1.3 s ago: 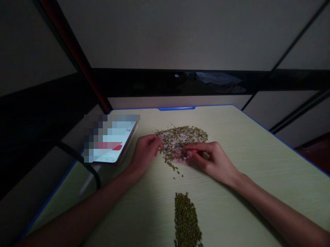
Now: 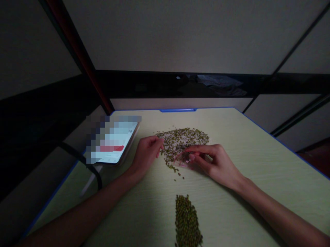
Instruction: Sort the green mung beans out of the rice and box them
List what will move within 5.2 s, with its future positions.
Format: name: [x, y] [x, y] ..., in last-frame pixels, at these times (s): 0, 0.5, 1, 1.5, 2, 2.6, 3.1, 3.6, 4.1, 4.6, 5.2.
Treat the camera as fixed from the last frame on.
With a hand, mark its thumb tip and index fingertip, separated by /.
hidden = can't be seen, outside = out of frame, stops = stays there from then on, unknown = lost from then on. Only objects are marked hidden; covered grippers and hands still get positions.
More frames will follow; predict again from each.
clear pink plastic protractor: [183, 160] [183, 160] [182, 159] [180, 160] [178, 160] [177, 159] [176, 160] [175, 157] [170, 157] [166, 168] [171, 189]
right hand: [191, 157]/[182, 157] [192, 158]/[182, 156] [190, 157]/[180, 156] [189, 158]/[178, 156] [188, 158]/[179, 157] [187, 157]/[178, 158] [186, 158]/[175, 156] [185, 157]/[175, 156] [180, 156]/[169, 155] [174, 163]/[162, 164] [177, 181]/[165, 184]

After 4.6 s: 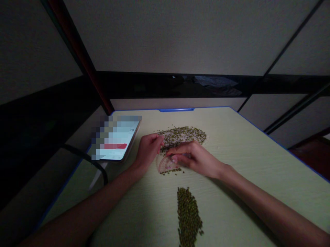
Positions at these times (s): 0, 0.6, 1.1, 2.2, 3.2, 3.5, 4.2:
clear pink plastic protractor: [167, 163] [172, 181] [171, 174] [169, 238] outside outside [197, 228]
pile of green mung beans: [189, 215] [189, 215] [189, 215] [191, 229] [194, 240] [195, 239] [193, 236]
left hand: [164, 137]/[163, 146] [165, 137]/[164, 147] [165, 136]/[164, 146] [165, 137]/[165, 145] [165, 137]/[165, 146] [165, 137]/[165, 146] [174, 159]/[167, 172]
right hand: [175, 158]/[163, 159] [179, 174]/[167, 177] [177, 169]/[166, 168] [168, 222]/[157, 224] [172, 240]/[159, 244] [175, 231]/[163, 231] [200, 213]/[188, 211]

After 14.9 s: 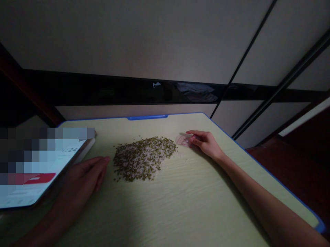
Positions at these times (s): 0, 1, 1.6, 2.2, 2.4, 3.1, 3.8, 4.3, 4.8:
right hand: [189, 139]/[185, 135] [191, 144]/[185, 141] [191, 145]/[184, 141] [192, 144]/[186, 139] [192, 145]/[185, 140] [190, 145]/[184, 140] [192, 146]/[185, 142] [191, 144]/[185, 140] [192, 144]/[185, 138]

